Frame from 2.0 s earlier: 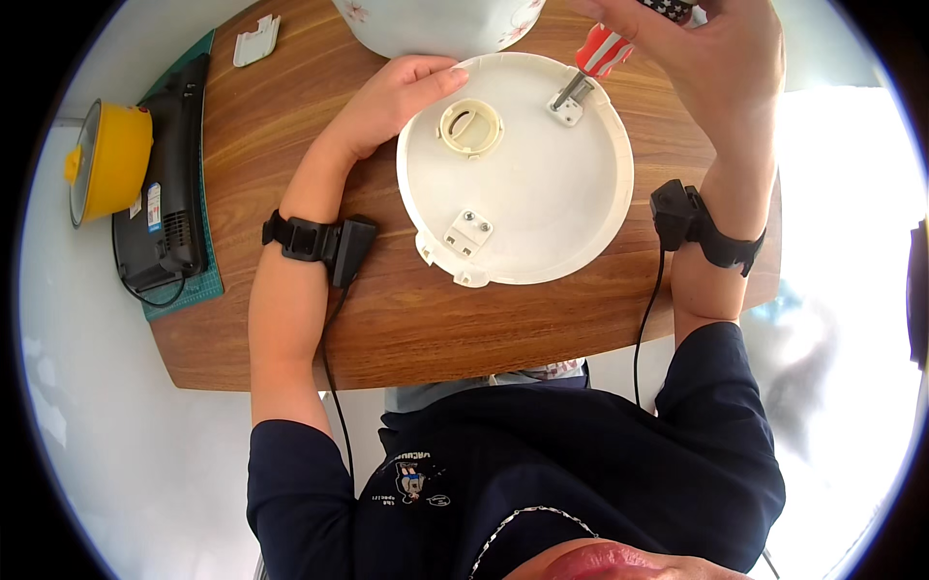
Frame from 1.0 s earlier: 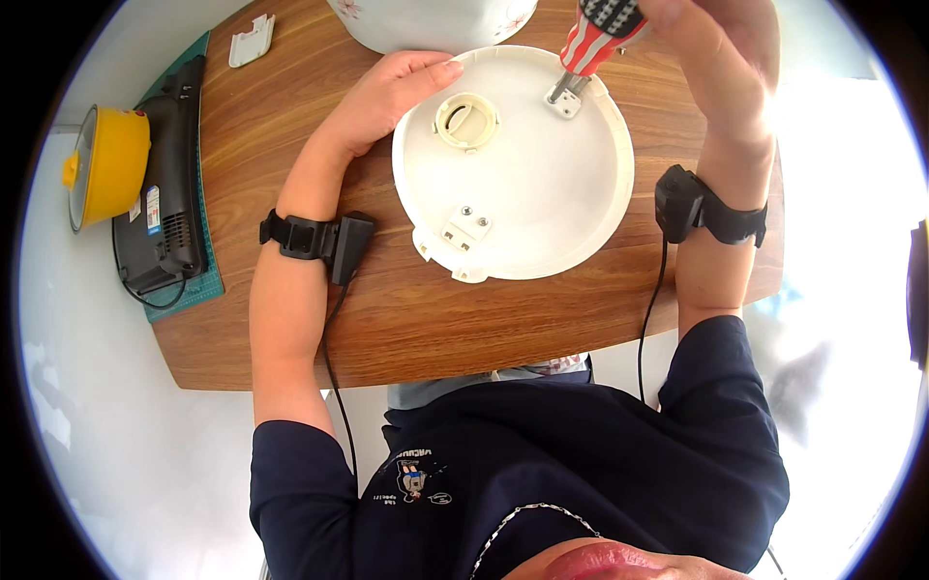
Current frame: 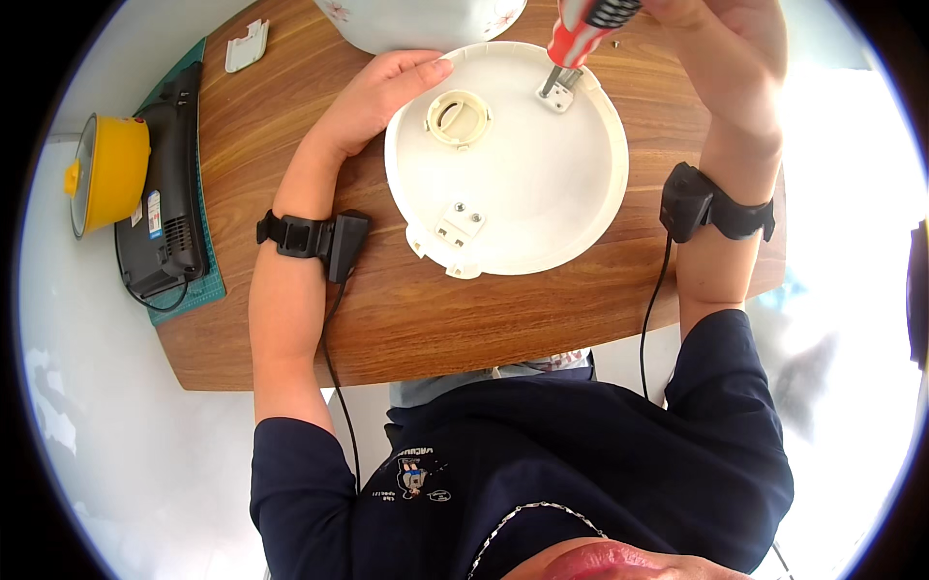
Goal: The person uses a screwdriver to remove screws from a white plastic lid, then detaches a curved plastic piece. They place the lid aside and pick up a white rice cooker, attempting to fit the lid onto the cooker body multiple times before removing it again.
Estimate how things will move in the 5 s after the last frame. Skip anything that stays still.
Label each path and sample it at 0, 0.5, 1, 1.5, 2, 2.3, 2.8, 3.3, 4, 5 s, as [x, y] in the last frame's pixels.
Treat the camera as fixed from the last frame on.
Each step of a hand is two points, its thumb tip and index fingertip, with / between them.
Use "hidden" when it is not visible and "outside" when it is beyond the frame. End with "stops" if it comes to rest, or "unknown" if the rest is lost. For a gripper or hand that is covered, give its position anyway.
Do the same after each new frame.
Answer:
stars-and-stripes screwdriver: [579, 32] [578, 29] [574, 28] [583, 27] [583, 26] [579, 28] [582, 26] [583, 23] [583, 23] [648, 30]
right hand: outside outside outside outside outside outside outside outside outside [571, 21]/[578, 3]

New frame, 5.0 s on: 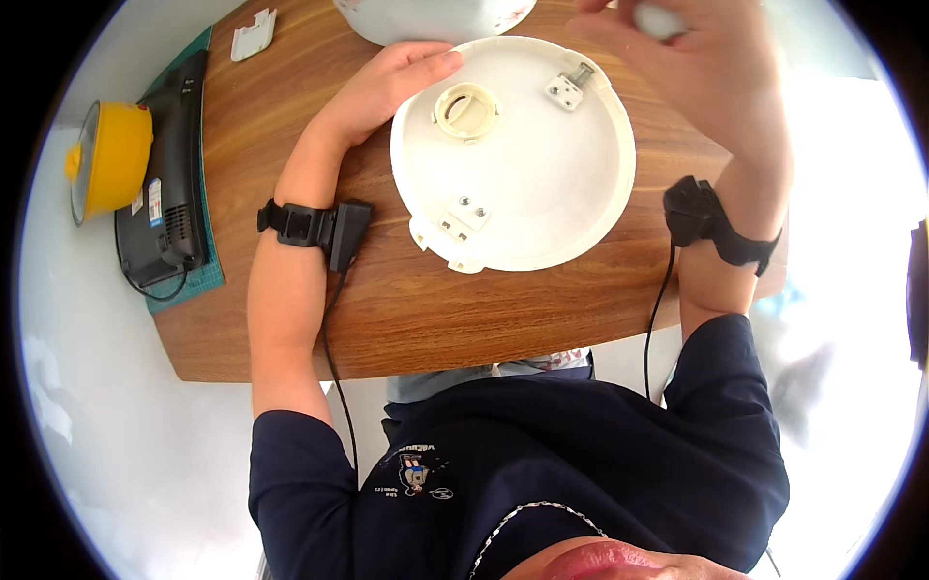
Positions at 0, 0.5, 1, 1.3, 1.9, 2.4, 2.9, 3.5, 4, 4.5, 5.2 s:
stars-and-stripes screwdriver: [658, 20] [741, 123] [730, 116] [694, 27] [649, 30] [775, 61] [520, 175] [489, 187] [437, 265] [448, 228] [414, 266]
round white plastic lid: [512, 154] [509, 158] [503, 160] [507, 162] [503, 157] [505, 157] [508, 151] [510, 148] [524, 142] stops
small metal screw: [555, 90] [554, 88] [545, 92] [574, 73] [619, 48] [625, 49] hidden hidden hidden hidden hidden
left hand: [461, 56]/[478, 69] [456, 60]/[474, 71] [452, 62]/[470, 74] [458, 65]/[474, 77] [451, 60]/[470, 72] [450, 60]/[470, 73] [459, 56]/[473, 75] [460, 51]/[477, 73] [471, 47]/[480, 71] stops
right hand: [580, 9]/outside [575, 90]/[581, 84] [554, 81]/[561, 69] [671, 35]/[674, 30] [630, 45]/[632, 42] unknown

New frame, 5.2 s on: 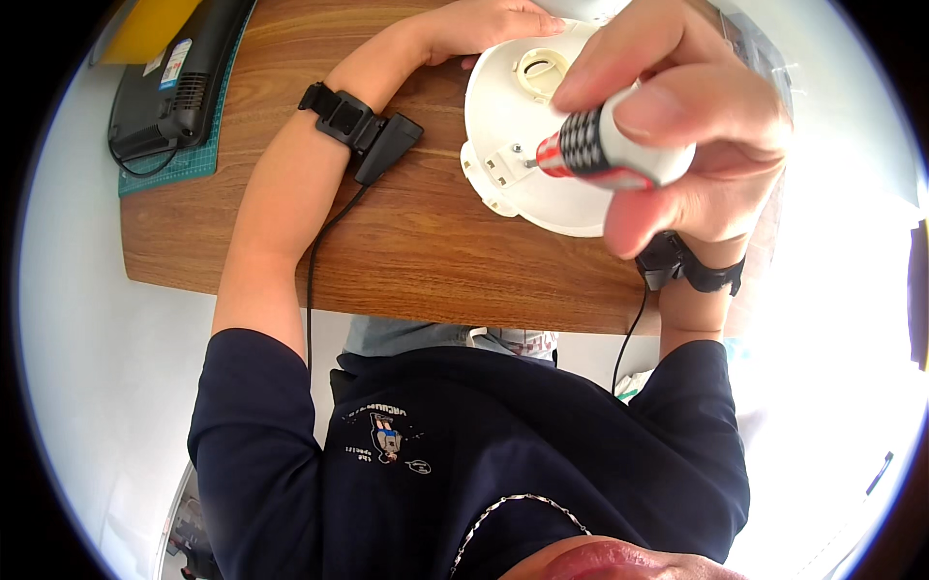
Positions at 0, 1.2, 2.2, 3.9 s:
stars-and-stripes screwdriver: [598, 146] [687, 167] [631, 96] [625, 164]
right hand: [638, 255]/[641, 135] [688, 268]/[646, 192] [575, 123]/[664, 10] [715, 254]/[614, 195]

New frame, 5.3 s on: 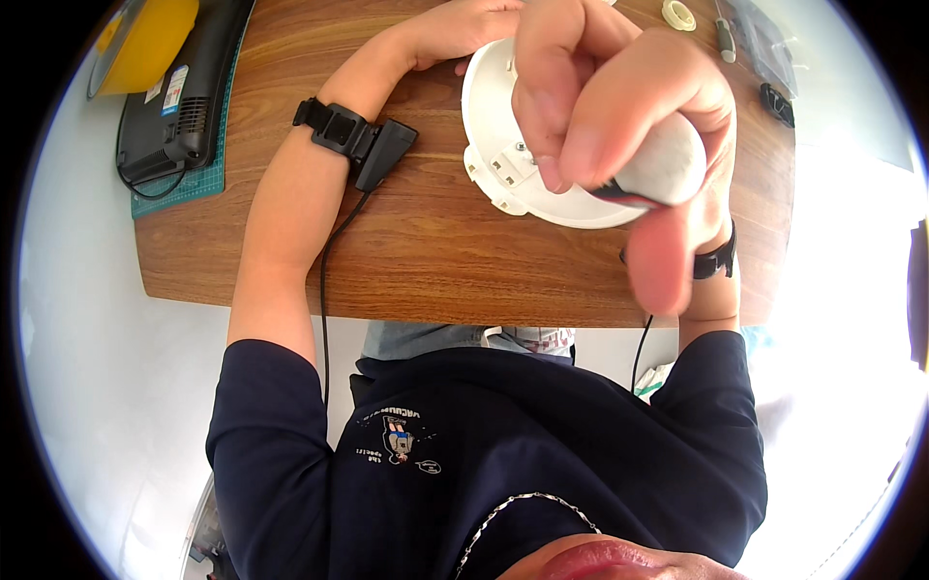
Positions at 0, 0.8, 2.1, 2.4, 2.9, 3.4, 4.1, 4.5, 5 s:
stars-and-stripes screwdriver: [636, 167] [571, 183] [573, 155] [602, 142] [612, 130] [617, 123] [599, 118] [721, 44] [686, 38]
small metal screw: hidden hidden hidden hidden hidden hidden [560, 117] [619, 81] [663, 58]
left hand: [556, 30]/[569, 43] [545, 20]/[550, 41] [544, 19]/[547, 45] [546, 20]/[549, 45] [542, 22]/[547, 45] [541, 22]/[545, 46] [548, 21]/[551, 47] [544, 23]/[545, 45] [539, 23]/[541, 47]
right hand: [710, 330]/[621, 135] [675, 325]/[555, 155] [543, 159]/[545, 140] [546, 160]/[548, 144] [535, 154]/[531, 150] [525, 165]/[509, 159] [586, 109]/[569, 89] [702, 47]/[709, 37] [680, 48]/[683, 43]

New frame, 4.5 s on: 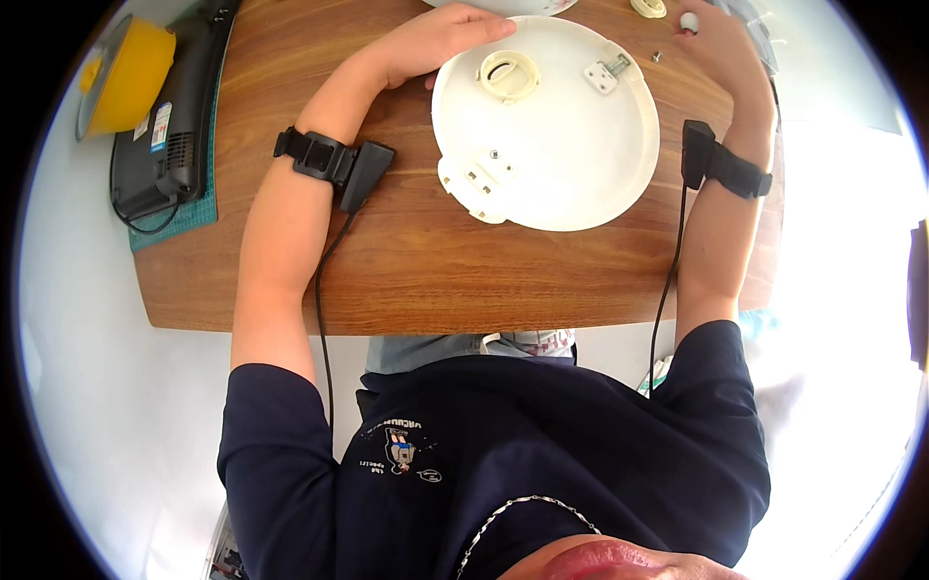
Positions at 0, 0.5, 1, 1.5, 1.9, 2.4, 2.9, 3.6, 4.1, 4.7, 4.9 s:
stars-and-stripes screwdriver: [691, 23] [655, 22] [669, 84] [552, 101] [543, 107] [544, 101] [483, 105] [483, 101] [469, 107] [471, 108] [477, 113]
small metal screw: [590, 76] [635, 45] stops
right hand: [673, 28]/[678, 17] [651, 33]/[653, 27] [822, 48]/[741, 9] [596, 8]/[601, 19] [541, 82]/[584, 40] [508, 133]/[554, 26] [463, 217]/[501, 30] [544, 198]/[478, 43] [507, 207]/[460, 19] [561, 143]/outside [528, 145]/[440, 35]

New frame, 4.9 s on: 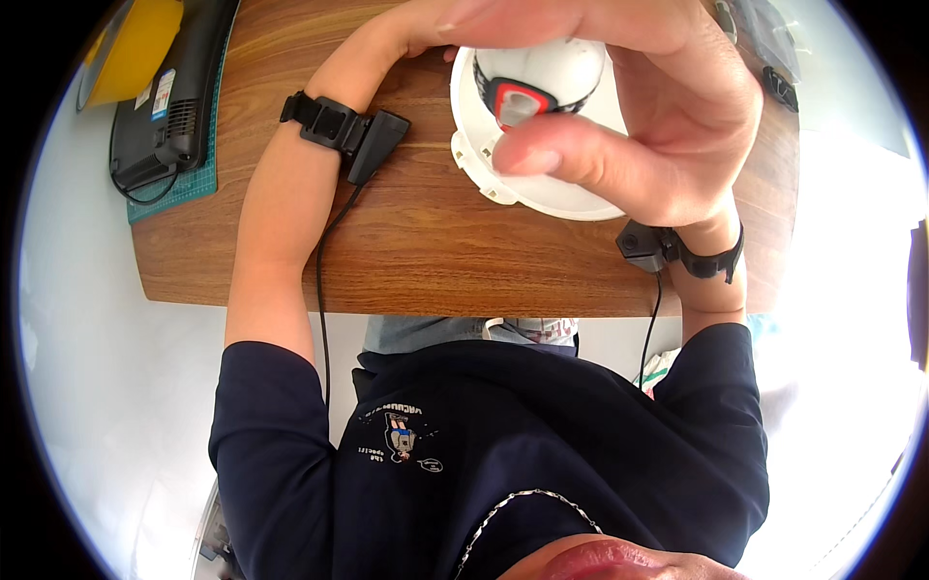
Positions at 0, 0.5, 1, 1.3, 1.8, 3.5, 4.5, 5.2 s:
stars-and-stripes screwdriver: [531, 84] [555, 64] [543, 76] [558, 71] [544, 66] [773, 30] [790, 22] [826, 63]
small metal screw: [508, 143] [507, 141] [504, 141] [513, 139] [504, 139] [685, 48] [670, 8] [644, 28]
left hand: [534, 22]/[546, 32] [534, 18]/[543, 29] [537, 20]/[546, 31] [534, 19]/[543, 32] [533, 16]/[541, 30] [538, 11]/[537, 34] [672, 36]/[657, 32] [633, 27]/[634, 12]
right hand: [578, 127]/outside [623, 64]/outside [582, 179]/[529, 5] [625, 137]/outside [583, 97]/outside unknown

